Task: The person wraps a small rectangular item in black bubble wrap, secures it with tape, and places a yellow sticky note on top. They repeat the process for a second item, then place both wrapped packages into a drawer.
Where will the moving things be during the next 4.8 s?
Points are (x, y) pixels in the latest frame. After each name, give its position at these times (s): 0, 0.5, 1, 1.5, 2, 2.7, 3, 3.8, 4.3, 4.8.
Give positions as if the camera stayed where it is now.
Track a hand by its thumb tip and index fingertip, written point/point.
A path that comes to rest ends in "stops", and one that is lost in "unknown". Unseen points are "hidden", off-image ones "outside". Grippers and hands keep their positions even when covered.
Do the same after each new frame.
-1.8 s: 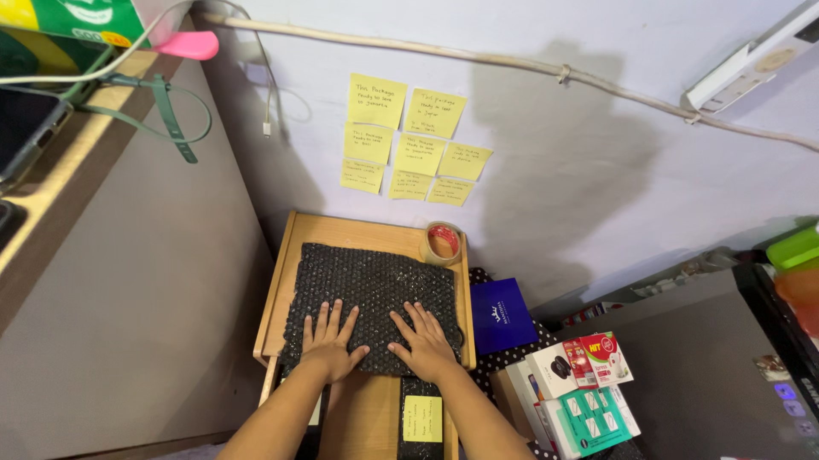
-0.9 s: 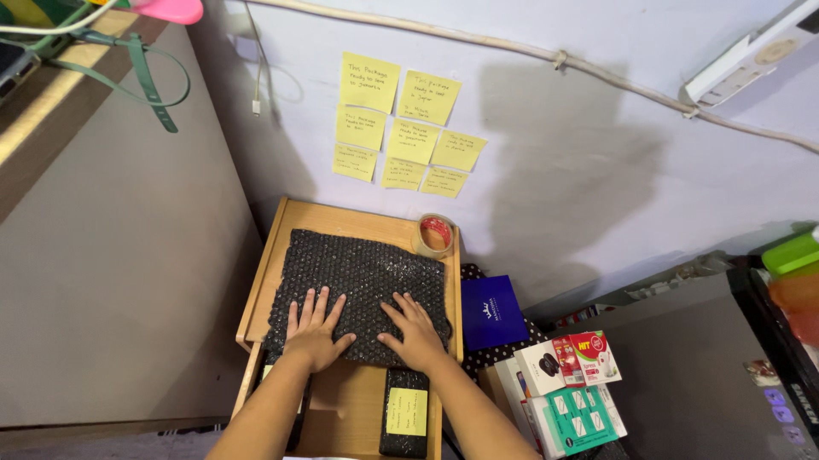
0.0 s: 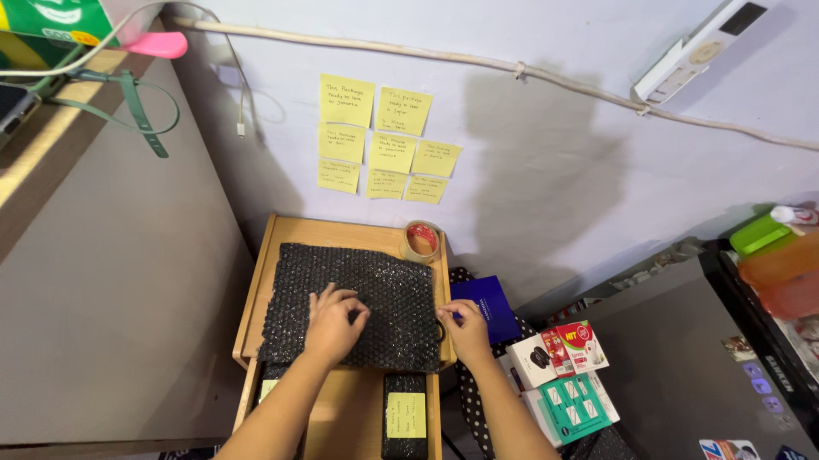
flat green and white box: (575, 405) (575, 405) (575, 405) (575, 405) (575, 405) (575, 405) (575, 405) (577, 405) (688, 401) (508, 316)
left hand: (367, 316)/(363, 310) (359, 313)/(361, 303) (333, 319)/(335, 319) (293, 314)/(351, 323) (364, 346)/(409, 360) (496, 369)/(498, 373) (527, 376)/(533, 381) (532, 378)/(539, 381) (544, 364)/(542, 358) (453, 310)/(462, 311)
right hand: (440, 313)/(443, 312) (439, 312)/(439, 304) (429, 322)/(430, 321) (316, 375)/(316, 333) (366, 401)/(373, 361) (558, 418)/(571, 414) (597, 435)/(607, 431) (579, 432)/(575, 426) (669, 427)/(674, 418) (548, 347)/(557, 324)

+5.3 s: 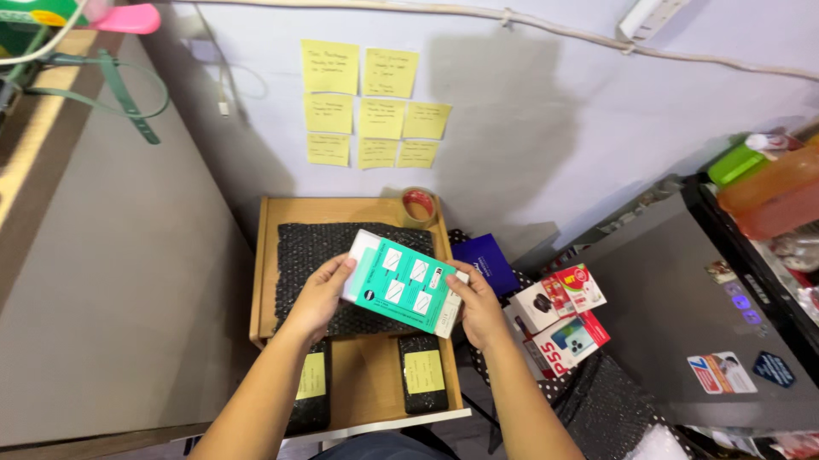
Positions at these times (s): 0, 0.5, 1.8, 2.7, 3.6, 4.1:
flat green and white box: (404, 282) (375, 276) (327, 273) (335, 268) (335, 268) (346, 246)
black-handled scissors: (445, 289) (445, 289) (445, 289) (419, 276) (417, 265) (417, 265)
left hand: (349, 263)/(359, 258) (313, 308)/(303, 285) (289, 345)/(304, 319) (326, 338)/(333, 330) (348, 270)/(348, 267) (331, 269)/(326, 250)
right hand: (452, 276)/(449, 265) (410, 300)/(410, 285) (354, 329)/(361, 274) (422, 276)/(416, 261) (394, 301)/(402, 290) (380, 276)/(384, 260)

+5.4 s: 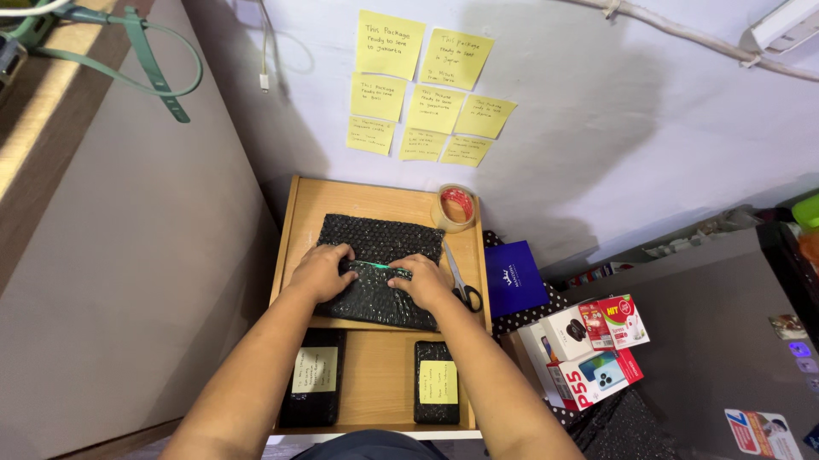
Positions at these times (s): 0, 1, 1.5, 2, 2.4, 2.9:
black bubble wrap sheet: (377, 270) (373, 269) (374, 268) (373, 269) (372, 270) (370, 294)
left hand: (355, 277)/(349, 259) (392, 299)/(389, 279) (397, 309)/(388, 267) (398, 307)/(389, 267) (398, 307)/(388, 267) (400, 310)/(384, 272)
right hand: (389, 285)/(391, 269) (393, 281)/(393, 269) (395, 271)/(394, 263) (394, 252)/(399, 217) (392, 252)/(395, 230) (392, 281)/(388, 268)

